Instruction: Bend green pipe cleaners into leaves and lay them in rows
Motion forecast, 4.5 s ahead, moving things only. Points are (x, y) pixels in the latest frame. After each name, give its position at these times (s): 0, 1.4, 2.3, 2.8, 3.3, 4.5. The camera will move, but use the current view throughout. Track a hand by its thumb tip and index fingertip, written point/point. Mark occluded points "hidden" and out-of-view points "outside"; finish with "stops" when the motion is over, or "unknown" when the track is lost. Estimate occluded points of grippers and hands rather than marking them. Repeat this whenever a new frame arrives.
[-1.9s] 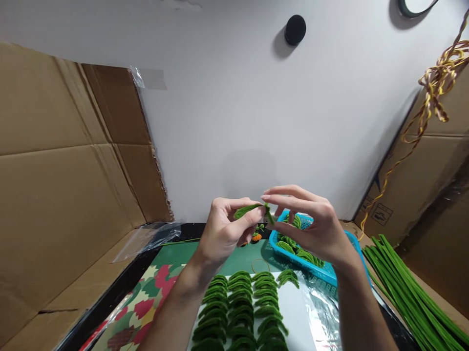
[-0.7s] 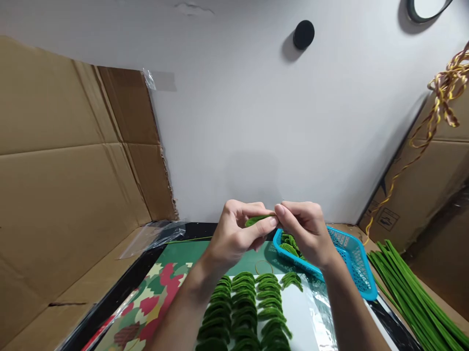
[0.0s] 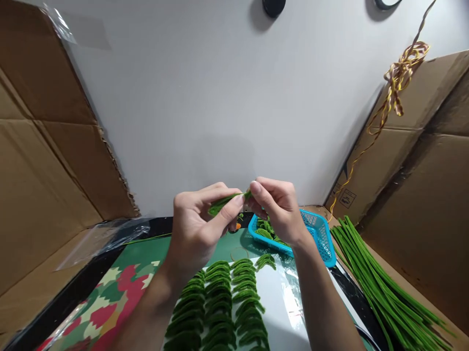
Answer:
green pipe cleaner leaf: (229, 202) (246, 210) (242, 207) stops
left hand: (244, 198)/(249, 210) (251, 191)/(254, 215) (259, 203)/(257, 207) (261, 200)/(254, 212) (248, 191)/(250, 206) (248, 190)/(249, 210)
right hand: (250, 185)/(259, 212) (253, 197)/(264, 211) (252, 190)/(265, 207) (255, 191)/(263, 209) (253, 186)/(258, 204) (250, 189)/(255, 204)

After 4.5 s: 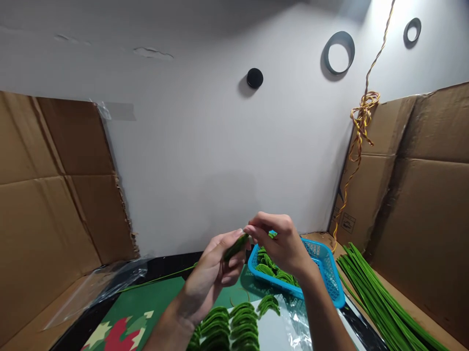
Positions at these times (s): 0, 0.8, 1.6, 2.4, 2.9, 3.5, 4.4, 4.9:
green pipe cleaner leaf: (237, 246) (230, 251) hidden (241, 236) (242, 230) (243, 230) (252, 229) (249, 230)
left hand: (243, 229)/(246, 248) (236, 227)/(240, 252) (238, 249)/(246, 255) (250, 242)/(249, 255) (256, 240)/(255, 255) (259, 240)/(252, 264) (253, 231)/(251, 255) (241, 226)/(254, 235)
right hand: (245, 227)/(251, 241) (243, 229)/(247, 244) (240, 235)/(251, 251) (248, 222)/(253, 235) (239, 224)/(240, 228) (232, 238)/(238, 229) (244, 224)/(248, 217) (242, 223)/(245, 218)

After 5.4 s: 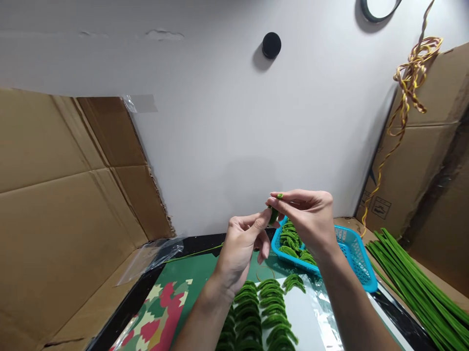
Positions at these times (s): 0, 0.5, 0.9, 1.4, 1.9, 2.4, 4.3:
left hand: (276, 210)/(282, 229) (280, 220)/(279, 227) (278, 218)/(267, 246) (283, 217)/(278, 242) (284, 216)/(281, 238) (285, 221)/(278, 247) (311, 289)/(316, 294)
right hand: (266, 202)/(271, 198) (263, 208)/(267, 204) (265, 212)/(264, 206) (264, 208)/(263, 203) (266, 209)/(264, 198) (269, 204)/(262, 204) unknown

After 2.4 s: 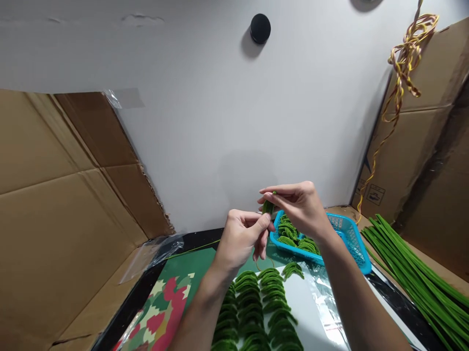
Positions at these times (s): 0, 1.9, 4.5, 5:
green pipe cleaner leaf: (267, 207) hidden (299, 292) (299, 292)
long green pipe cleaner: hidden hidden (423, 228) (367, 214)
left hand: (279, 212)/(274, 238) (308, 275)/(313, 280) (320, 257)/(317, 259) (336, 259)/(334, 260)

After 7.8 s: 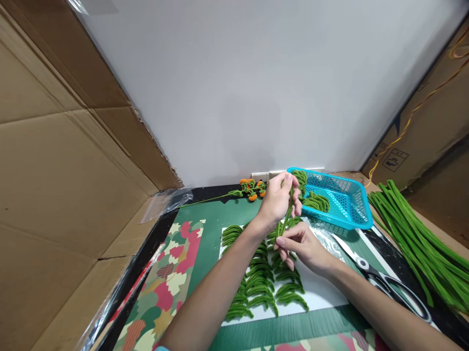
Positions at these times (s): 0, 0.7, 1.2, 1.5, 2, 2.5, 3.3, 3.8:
long green pipe cleaner: (289, 209) (280, 220) (290, 207) stops
left hand: (299, 169)/(297, 185) (285, 166)/(288, 179) (297, 178)/(295, 179) (298, 173)/(300, 185) (303, 171)/(298, 188) (294, 169)/(303, 189) (301, 177)/(299, 189) (303, 180)/(302, 190)
right hand: (275, 241)/(275, 253) (274, 247)/(277, 264) (282, 236)/(280, 250) (284, 231)/(279, 245) (282, 234)/(280, 247) (287, 234)/(284, 246) (287, 242)/(286, 256) (284, 239)/(283, 254)

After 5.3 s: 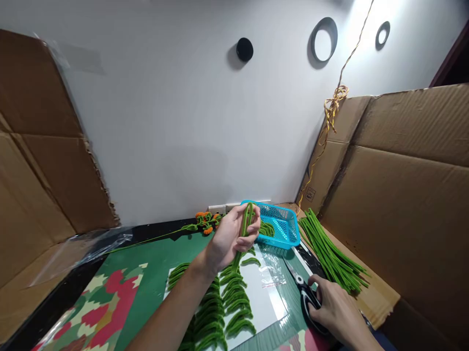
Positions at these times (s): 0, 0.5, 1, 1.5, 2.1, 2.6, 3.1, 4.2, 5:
long green pipe cleaner: (245, 226) (236, 221) (198, 195) (184, 194) (184, 195) (172, 202) (174, 198) (202, 199) (201, 198)
black and white scissors: (304, 289) (319, 263) (245, 175) (227, 180) (225, 200) (195, 219) (197, 218) (209, 202) (208, 202)
left hand: (251, 205)/(257, 215) (242, 200)/(247, 210) (201, 185)/(209, 194) (182, 178)/(198, 194) (185, 178)/(195, 192) (175, 178)/(188, 188) (174, 179)/(183, 192) (201, 189)/(214, 206) (196, 193)/(211, 200)
right hand: (315, 304)/(307, 288) (319, 272)/(315, 251) (242, 191)/(233, 174) (239, 203)/(219, 181) (236, 222)/(222, 218) (204, 248)/(190, 246) (198, 249)/(186, 247) (216, 221)/(191, 232) (205, 233)/(183, 238)

